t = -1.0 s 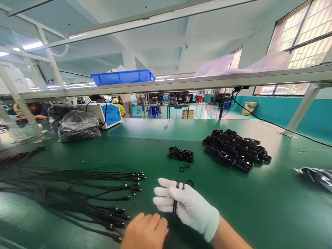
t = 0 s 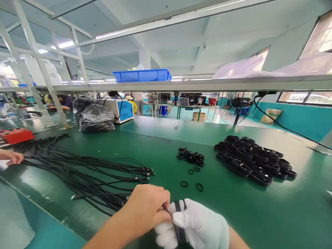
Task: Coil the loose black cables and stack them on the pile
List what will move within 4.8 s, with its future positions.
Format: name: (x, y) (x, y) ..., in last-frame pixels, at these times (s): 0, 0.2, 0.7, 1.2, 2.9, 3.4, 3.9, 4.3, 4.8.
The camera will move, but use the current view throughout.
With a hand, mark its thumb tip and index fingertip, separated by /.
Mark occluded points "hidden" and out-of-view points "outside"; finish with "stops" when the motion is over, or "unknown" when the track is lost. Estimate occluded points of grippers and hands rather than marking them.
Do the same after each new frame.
black cable: (180, 225) (174, 216) (183, 196) (171, 220) (186, 226) (178, 231) (172, 220) (171, 209) (171, 210)
left hand: (167, 214)/(164, 213) (169, 207)/(166, 210) (163, 206)/(168, 211) (167, 213)/(162, 206) (172, 227)/(182, 216) (172, 227)/(182, 225) (165, 208)/(177, 214) (162, 206)/(171, 202) (166, 208)/(166, 205)
right hand: (175, 220)/(159, 221) (174, 231)/(155, 227) (186, 178)/(177, 173) (165, 225)/(154, 225) unknown

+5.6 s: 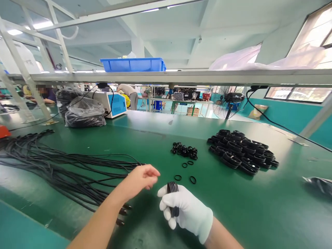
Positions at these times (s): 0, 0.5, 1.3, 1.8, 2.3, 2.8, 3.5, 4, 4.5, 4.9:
black cable: (173, 197) (170, 206) (178, 184) (172, 197) (169, 193) (174, 200) (172, 198) (160, 193) (162, 197) (161, 196)
black elastic band: (178, 178) (180, 175) (173, 187) (165, 200) (165, 204) (165, 208) hidden hidden hidden hidden
left hand: (158, 181)/(160, 178) (178, 179)/(179, 177) unknown
right hand: (164, 202)/(160, 195) (162, 202)/(157, 205) (175, 192)/(178, 186) (161, 215)/(156, 189) (163, 211)/(159, 189) (173, 230)/(162, 198) (173, 216)/(156, 187) (156, 204)/(152, 188) (156, 206)/(155, 193) (155, 217)/(156, 199)

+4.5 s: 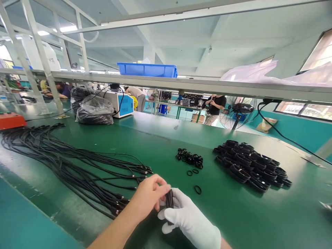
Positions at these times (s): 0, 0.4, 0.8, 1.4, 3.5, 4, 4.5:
left hand: (170, 186)/(166, 191) (172, 206)/(167, 209) (160, 200)/(166, 197) (160, 195)/(167, 192) (162, 194)/(164, 200) (142, 162)/(141, 158) (149, 181)/(152, 183)
right hand: (164, 212)/(162, 199) (162, 224)/(162, 205) (163, 226)/(160, 203) (169, 217)/(158, 201) (241, 159)/(241, 154) unknown

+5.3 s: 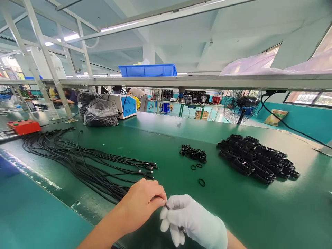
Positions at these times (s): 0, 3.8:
black cable: (168, 207) (192, 192)
right hand: (167, 215)/(164, 218) (190, 189)/(180, 185)

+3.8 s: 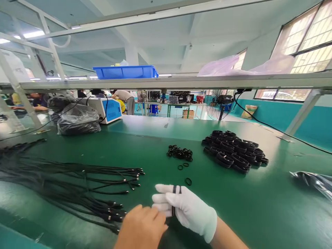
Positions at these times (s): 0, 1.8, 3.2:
black cable: (174, 201) (174, 202) (165, 226)
right hand: (171, 197)/(163, 194) (176, 189)/(166, 181) (157, 216)/(147, 228)

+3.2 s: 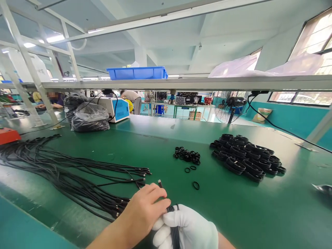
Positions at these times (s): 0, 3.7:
black cable: (174, 227) (171, 221)
left hand: (161, 199)/(169, 203) (163, 208)/(174, 219)

